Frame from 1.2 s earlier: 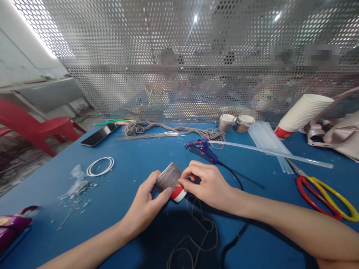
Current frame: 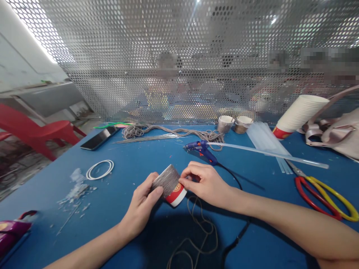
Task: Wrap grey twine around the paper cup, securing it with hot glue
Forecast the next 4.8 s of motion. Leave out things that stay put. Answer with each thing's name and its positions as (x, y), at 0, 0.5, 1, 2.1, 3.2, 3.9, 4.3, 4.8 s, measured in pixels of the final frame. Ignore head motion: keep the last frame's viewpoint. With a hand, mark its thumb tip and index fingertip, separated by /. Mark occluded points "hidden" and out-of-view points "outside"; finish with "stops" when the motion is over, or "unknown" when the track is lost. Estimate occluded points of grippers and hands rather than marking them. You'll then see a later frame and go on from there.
red and white paper cup wrapped in twine: (171, 186) (170, 186) (168, 188) (172, 176) (166, 171) (157, 165) stops
blue hot glue gun: (201, 149) (201, 149) (201, 149) (201, 149) (200, 148) (192, 174) (189, 178) (187, 183)
left hand: (161, 185)/(163, 192) (152, 180)/(160, 190) (154, 175)/(160, 187) (169, 186)/(173, 174) (165, 180)/(162, 175) (160, 173)/(155, 169) (161, 175)/(157, 171) (161, 175)/(158, 172)
right hand: (180, 180)/(181, 184) (180, 179)/(182, 183) (175, 190)/(176, 172) (178, 193)/(174, 162) (199, 156)/(199, 150) (187, 180)/(192, 180) (182, 187)/(189, 184) (183, 192)/(187, 185)

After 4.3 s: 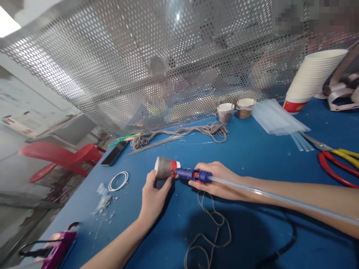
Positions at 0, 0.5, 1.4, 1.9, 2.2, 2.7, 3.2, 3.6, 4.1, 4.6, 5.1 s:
red and white paper cup wrapped in twine: (167, 168) (167, 169) (167, 171) (167, 172) (167, 172) (167, 173) (167, 173) (168, 172) (170, 173) (172, 174) (177, 180)
blue hot glue gun: (194, 176) (193, 181) (196, 172) (198, 165) (197, 168) (198, 167) (199, 160) (201, 143) stops
left hand: (170, 176)/(166, 174) (170, 177)/(167, 175) (169, 180)/(168, 176) (169, 182)/(167, 175) (169, 182)/(168, 175) (169, 182)/(168, 174) (169, 181)/(168, 174) (170, 181)/(168, 175) (170, 183)/(168, 178) (172, 185)/(172, 183) (178, 188)/(176, 185)
right hand: (190, 185)/(197, 181) (192, 189)/(196, 182) (191, 179)/(203, 179) (192, 175)/(202, 176) (192, 178)/(203, 178) (192, 176)/(204, 178) (194, 169)/(205, 178) (196, 149)/(199, 154) (202, 150)/(202, 144) (185, 192)/(182, 169) (183, 181)/(187, 182)

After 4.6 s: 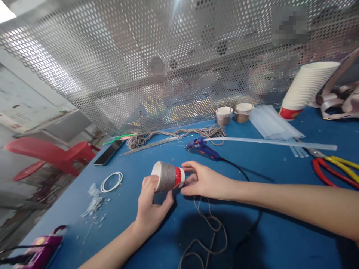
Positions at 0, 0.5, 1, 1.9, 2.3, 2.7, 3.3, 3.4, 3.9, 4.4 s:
red and white paper cup wrapped in twine: (168, 176) (173, 182) (175, 184) (176, 186) (175, 187) (175, 188) (171, 189) (173, 190) (177, 175) (173, 179)
strand of grey twine: (210, 225) (213, 233) stops
left hand: (169, 188)/(169, 186) (175, 191)/(172, 187) (176, 192)/(174, 189) (173, 194)/(173, 188) (168, 194)/(171, 186) (161, 191)/(168, 192) (151, 181)/(163, 192) (153, 181)/(166, 192) (171, 192)/(171, 176) (170, 189)/(169, 177)
right hand: (181, 195)/(179, 171) (180, 184)/(183, 185) (182, 182)/(186, 183) (182, 182)/(185, 184) (183, 181)/(185, 182) (182, 181)/(185, 183) (181, 198)/(179, 175) (181, 205)/(176, 177) (182, 192)/(180, 169) (182, 189)/(181, 176)

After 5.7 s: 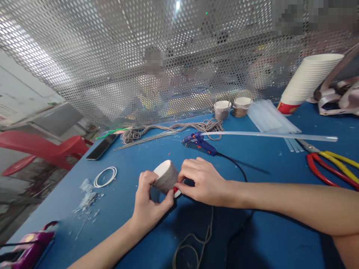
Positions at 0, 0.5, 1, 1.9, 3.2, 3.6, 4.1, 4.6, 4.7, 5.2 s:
red and white paper cup wrapped in twine: (168, 178) (164, 175) (165, 174) (167, 171) (160, 165) (161, 165) (161, 165) (162, 167) stops
blue hot glue gun: (199, 142) (199, 142) (199, 142) (194, 160) (195, 178) (193, 181) (193, 182) (195, 174) (195, 175) (195, 170)
strand of grey twine: (208, 229) (188, 219) (195, 209) stops
left hand: (168, 186)/(161, 184) (163, 183)/(155, 183) (161, 181)/(157, 181) (165, 183)/(161, 179) (161, 174)/(155, 174) (163, 174)/(158, 175) (163, 174)/(158, 176) (163, 175)/(158, 177) stops
right hand: (176, 183)/(182, 184) (188, 257)/(179, 251) (209, 152)/(212, 154) (187, 177)/(189, 167) (187, 190)/(200, 189) (187, 190)/(201, 190) (187, 190)/(201, 191) (188, 183)/(202, 185) (189, 183)/(203, 185) (189, 179)/(207, 182)

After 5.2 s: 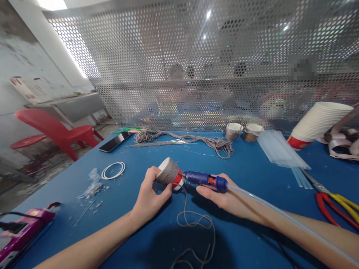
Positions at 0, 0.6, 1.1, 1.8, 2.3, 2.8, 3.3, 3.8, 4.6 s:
red and white paper cup wrapped in twine: (170, 173) (170, 175) (171, 178) (169, 175) (171, 172) (177, 178) (179, 184) (183, 218) (177, 229)
blue hot glue gun: (205, 181) (207, 179) (209, 173) (212, 165) (205, 151) (202, 156) stops
strand of grey twine: (197, 222) (197, 222) (197, 222) (197, 222) (197, 222) (197, 220) (197, 222) outside outside
left hand: (169, 182)/(165, 182) (169, 184)/(166, 182) (168, 184)/(165, 183) (166, 180)/(163, 176) (164, 174)/(165, 178) (163, 179)/(171, 164) (169, 181)/(174, 174) (172, 205)/(180, 199) (176, 238)/(174, 210)
right hand: (197, 189)/(213, 197) (197, 186)/(213, 198) (198, 181)/(213, 193) (202, 174)/(214, 188) (199, 155)/(200, 160) (200, 161)/(201, 157) (230, 179)/(233, 181) (201, 219)/(196, 219) (197, 243)/(197, 257)

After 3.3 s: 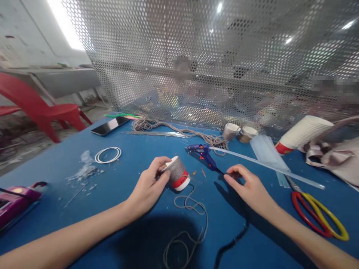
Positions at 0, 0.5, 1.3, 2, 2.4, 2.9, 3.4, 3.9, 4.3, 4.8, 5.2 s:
red and white paper cup wrapped in twine: (177, 174) (183, 204) (176, 214) (175, 217) (174, 219) (172, 218) (170, 218) (174, 214) (178, 215) (174, 202) (172, 199)
strand of grey twine: (192, 209) (184, 254) (178, 258) (177, 268) outside outside (178, 263) (175, 267) outside (180, 259) (180, 259)
left hand: (168, 170)/(172, 165) (174, 192)/(180, 187) (174, 221)/(174, 197) (169, 221)/(170, 201) (170, 223)/(168, 203) (168, 221)/(162, 202) (159, 203)/(159, 193) (162, 200)/(166, 189) (170, 220)/(173, 193) (165, 213)/(166, 197) (167, 212)/(166, 204)
right hand: (224, 174)/(225, 176) (199, 205)/(194, 206) (194, 226)/(193, 238) (193, 226)/(192, 239) (190, 226)/(192, 240) (188, 226)/(191, 241) (191, 217)/(193, 230) (169, 247)/(184, 185) (175, 244)/(189, 195) (183, 221)/(185, 197) (184, 223)/(181, 219)

